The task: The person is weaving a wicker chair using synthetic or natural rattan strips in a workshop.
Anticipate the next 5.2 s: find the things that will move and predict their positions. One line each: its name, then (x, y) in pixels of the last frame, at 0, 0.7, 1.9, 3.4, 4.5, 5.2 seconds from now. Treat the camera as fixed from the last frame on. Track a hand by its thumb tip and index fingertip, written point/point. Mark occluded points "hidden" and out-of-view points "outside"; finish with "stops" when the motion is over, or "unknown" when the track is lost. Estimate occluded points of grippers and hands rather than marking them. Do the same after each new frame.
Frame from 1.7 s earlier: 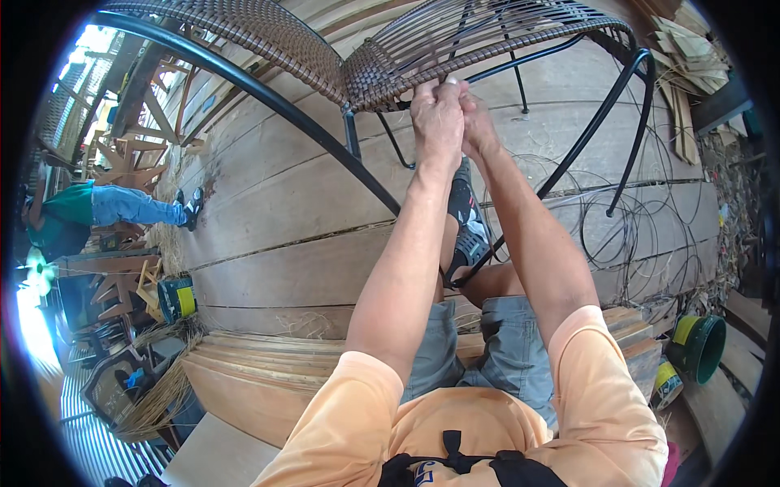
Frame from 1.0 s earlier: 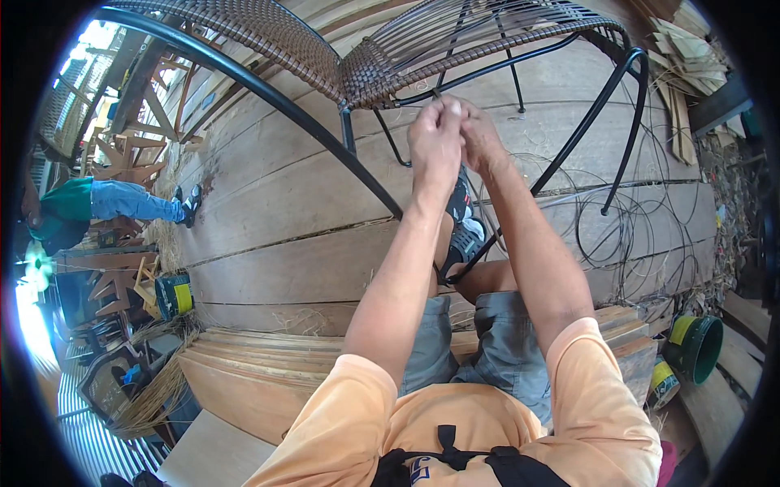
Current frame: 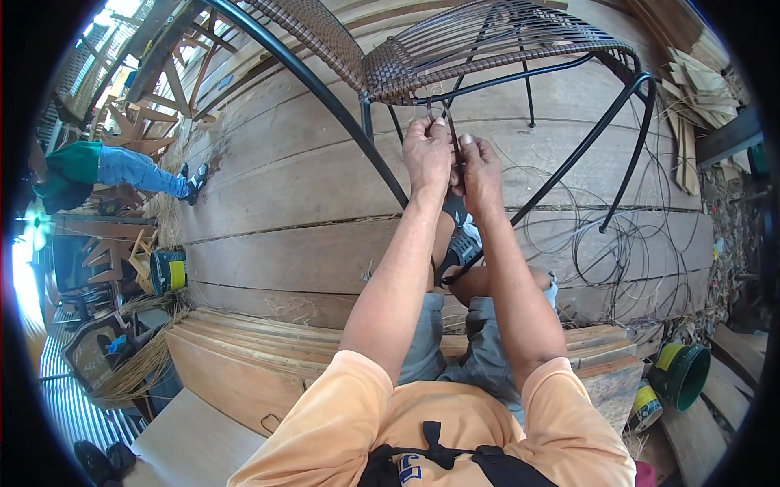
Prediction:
brown wicker chair with black metal frame: (411, 58) (418, 63) (420, 68) (420, 68) (414, 64) (433, 84)
brown rattan strip: (450, 127) (464, 118) (466, 112) (449, 110) (410, 116) (444, 159)
left hand: (440, 121)/(445, 122) (448, 146)/(449, 139) (445, 131)/(441, 126) (443, 129)/(447, 132) (417, 133)/(430, 134) (391, 42)/(410, 47)
right hand: (464, 143)/(459, 141) (472, 138)/(470, 148) (458, 131)/(458, 126) (462, 102)/(456, 99) (440, 106)/(446, 77) (435, 100)/(435, 89)

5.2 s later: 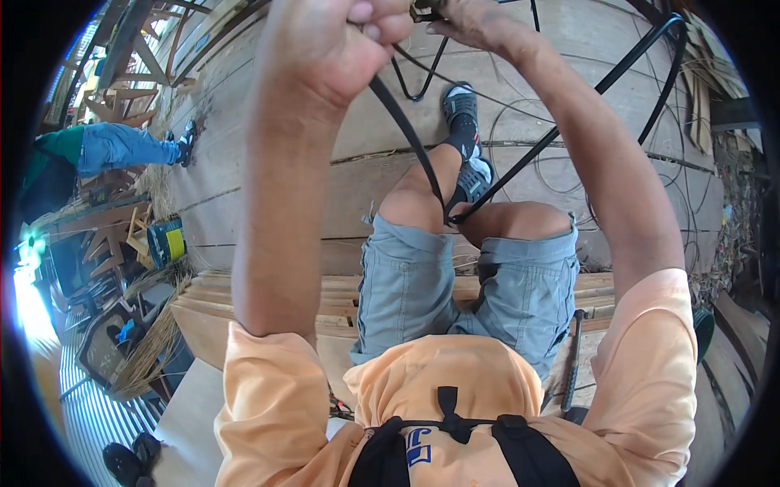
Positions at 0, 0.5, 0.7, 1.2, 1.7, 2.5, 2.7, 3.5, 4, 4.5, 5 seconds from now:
brown wicker chair with black metal frame: (427, 10) (399, 25) (390, 25) (382, 14) outside outside outside outside outside outside outside
brown rattan strip: (451, 80) (438, 79) (436, 85) (462, 53) (478, 56) (452, 154) (434, 131) (402, 115) (430, 104) (428, 112) (438, 120)
right hand: (431, 25)/(430, 14) (420, 29)/(431, 19) (413, 28)/(425, 20) outside unknown

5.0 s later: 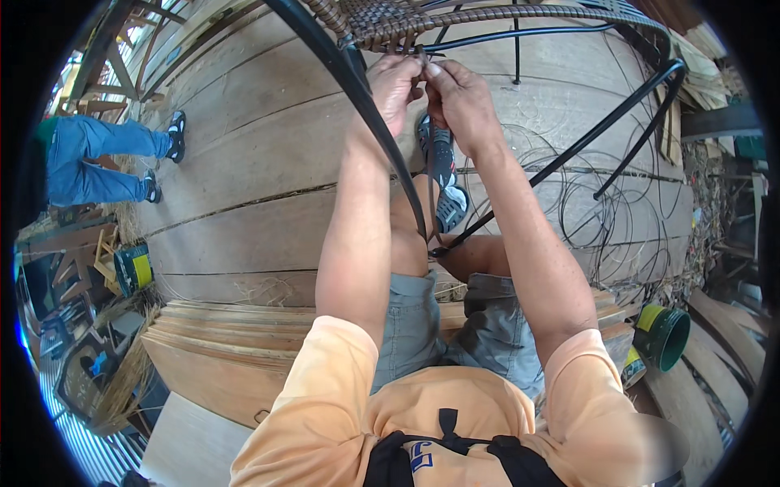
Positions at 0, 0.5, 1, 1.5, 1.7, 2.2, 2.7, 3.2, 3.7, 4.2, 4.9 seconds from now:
brown rattan strip: (430, 152) (432, 169) (422, 176) (419, 156) (419, 156) (424, 156) (442, 168) (411, 70) (423, 173) (416, 144) (423, 70)
left hand: (418, 63)/(421, 56) (420, 63)/(425, 65) (405, 64)/(402, 66) (414, 73)/(417, 68) (415, 73)/(423, 61) (418, 68)/(421, 67) (416, 74)/(422, 68) (416, 77)/(415, 64) (418, 77)/(431, 68) (404, 67)/(426, 75) (414, 78)/(421, 84)
right hand: (431, 66)/(422, 78) (445, 86)/(435, 100) (420, 58)/(422, 76) (446, 37)/(434, 46) (454, 23)/(432, 37) (453, 86)/(443, 94) (406, 97)/(407, 93) (438, 57)/(432, 60) (429, 61)/(422, 62) (433, 64)/(424, 65) (445, 62)/(442, 57)

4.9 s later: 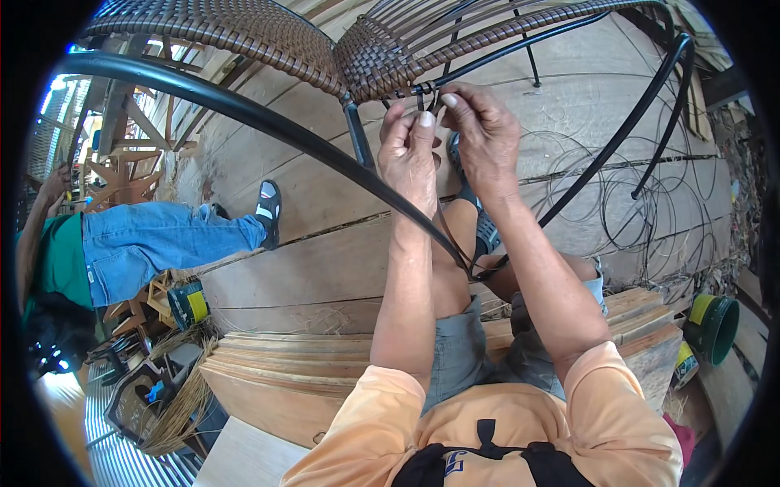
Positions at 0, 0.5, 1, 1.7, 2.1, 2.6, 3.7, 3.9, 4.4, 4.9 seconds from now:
brown rattan strip: (430, 107) (416, 102) (409, 104) (409, 100) (413, 99) (427, 97) (427, 116) (423, 113) (421, 111) (436, 202)
left hand: (424, 117)/(433, 120) (399, 118)/(410, 123) (396, 121)/(402, 124) (405, 115)/(410, 126) (410, 121)/(408, 122) (413, 102)/(407, 103) (418, 142)/(430, 168) (426, 137)/(433, 162) (436, 138)/(418, 145) (372, 96)/(389, 128)
right hand: (450, 96)/(446, 91) (467, 101)/(457, 97) (420, 108)/(417, 111) (421, 105)/(416, 105) (436, 104)/(434, 94) (451, 95)/(450, 75) (483, 48)/(487, 42) (485, 49)/(495, 49) (443, 66)/(435, 60) (429, 44)/(434, 36)

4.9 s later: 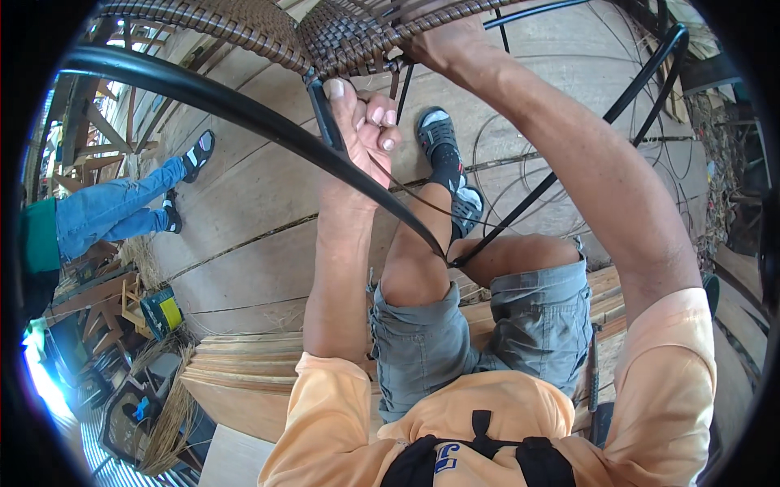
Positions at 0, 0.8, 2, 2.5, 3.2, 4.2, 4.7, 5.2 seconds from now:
brown wicker chair with black metal frame: (366, 29) (362, 23) (362, 46) (359, 52) (374, 55) outside outside outside
brown rattan strip: (408, 191) (375, 114) (489, 134) (504, 107) (538, 101) (551, 142) outside outside
left hand: (335, 77)/(354, 112) (341, 149)/(360, 131) outside outside outside outside (419, 54)/(419, 43) (398, 29)/(398, 6)
right hand: (398, 21)/(404, 13) (401, 85)/(405, 106) (439, 30)/(439, 28) (412, 40)/(420, 40) (410, 56)/(418, 52) outside unknown

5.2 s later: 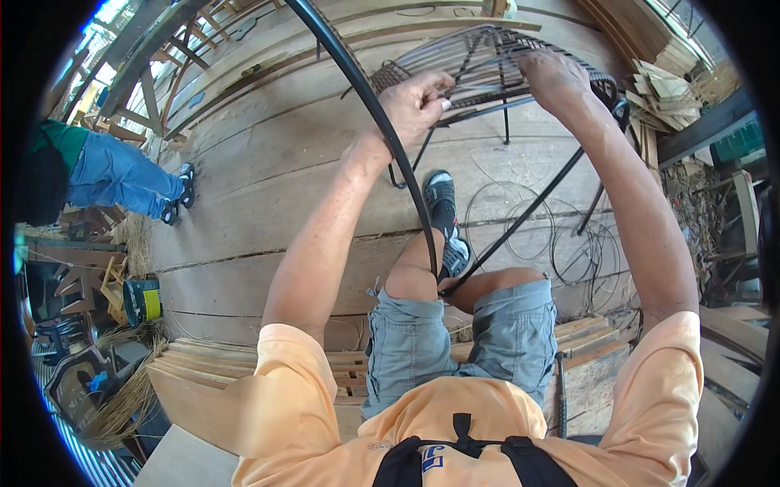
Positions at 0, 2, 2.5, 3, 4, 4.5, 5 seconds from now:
brown wicker chair with black metal frame: (457, 83) (412, 138) (428, 112) stops
brown rattan strip: (487, 61) (505, 163) (506, 128) (519, 125) (549, 130) (551, 128) (545, 135)
left hand: (446, 104)/(448, 90) (447, 199)/(464, 177) (434, 165)/(457, 140) (448, 161)/(466, 148) (440, 166)/(464, 141) (448, 169)/(456, 143) (453, 172)/(456, 147)
right hand: (534, 69)/(530, 71) (622, 137)/(618, 129) (607, 128)/(590, 112) (599, 130)/(580, 110) (459, 186)/(451, 190) (456, 167)/(446, 192) (453, 181)/(444, 203)

